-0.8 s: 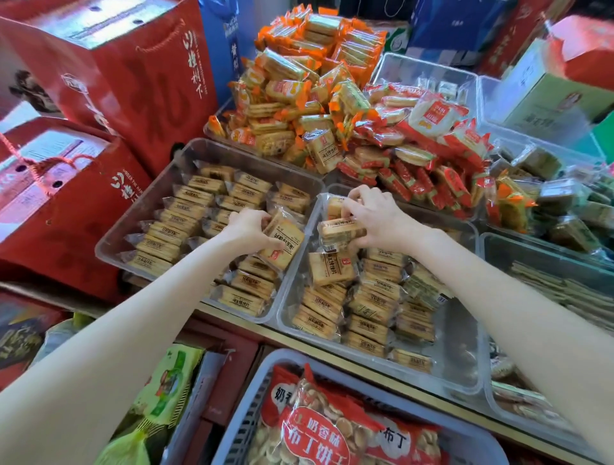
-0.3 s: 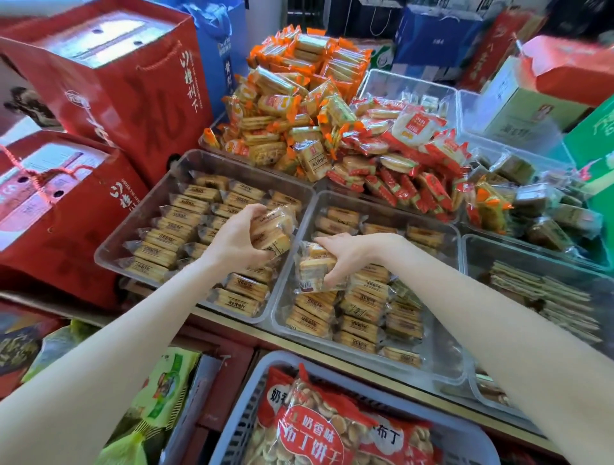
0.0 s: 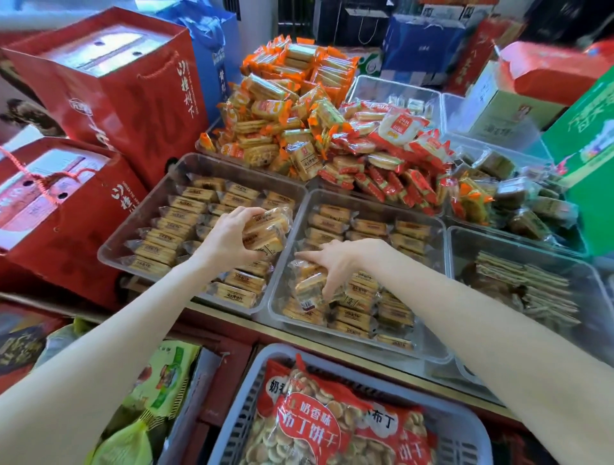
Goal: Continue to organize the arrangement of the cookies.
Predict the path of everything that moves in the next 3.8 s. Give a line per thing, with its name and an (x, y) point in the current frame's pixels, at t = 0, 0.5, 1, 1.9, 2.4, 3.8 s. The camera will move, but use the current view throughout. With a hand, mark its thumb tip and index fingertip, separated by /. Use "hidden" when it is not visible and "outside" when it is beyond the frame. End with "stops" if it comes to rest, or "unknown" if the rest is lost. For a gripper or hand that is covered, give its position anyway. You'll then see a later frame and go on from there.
bunch of clear-wrapped cookie packets: (267, 231) (297, 235) (364, 303) (359, 304) (361, 298) (364, 299)
bunch of clear-wrapped cookie packets: (309, 281) (371, 264) (399, 308) (400, 314) (398, 310) (400, 304)
left hand: (263, 255)/(264, 209) (294, 259)/(295, 210) (359, 318)/(379, 276) (346, 323)/(367, 299) (352, 312)/(373, 296) (354, 307)/(372, 291)
right hand: (322, 297)/(295, 249) (365, 290)/(375, 217) (405, 327)/(398, 267) (420, 321)/(404, 305) (419, 322)/(401, 319) (423, 316)/(407, 306)

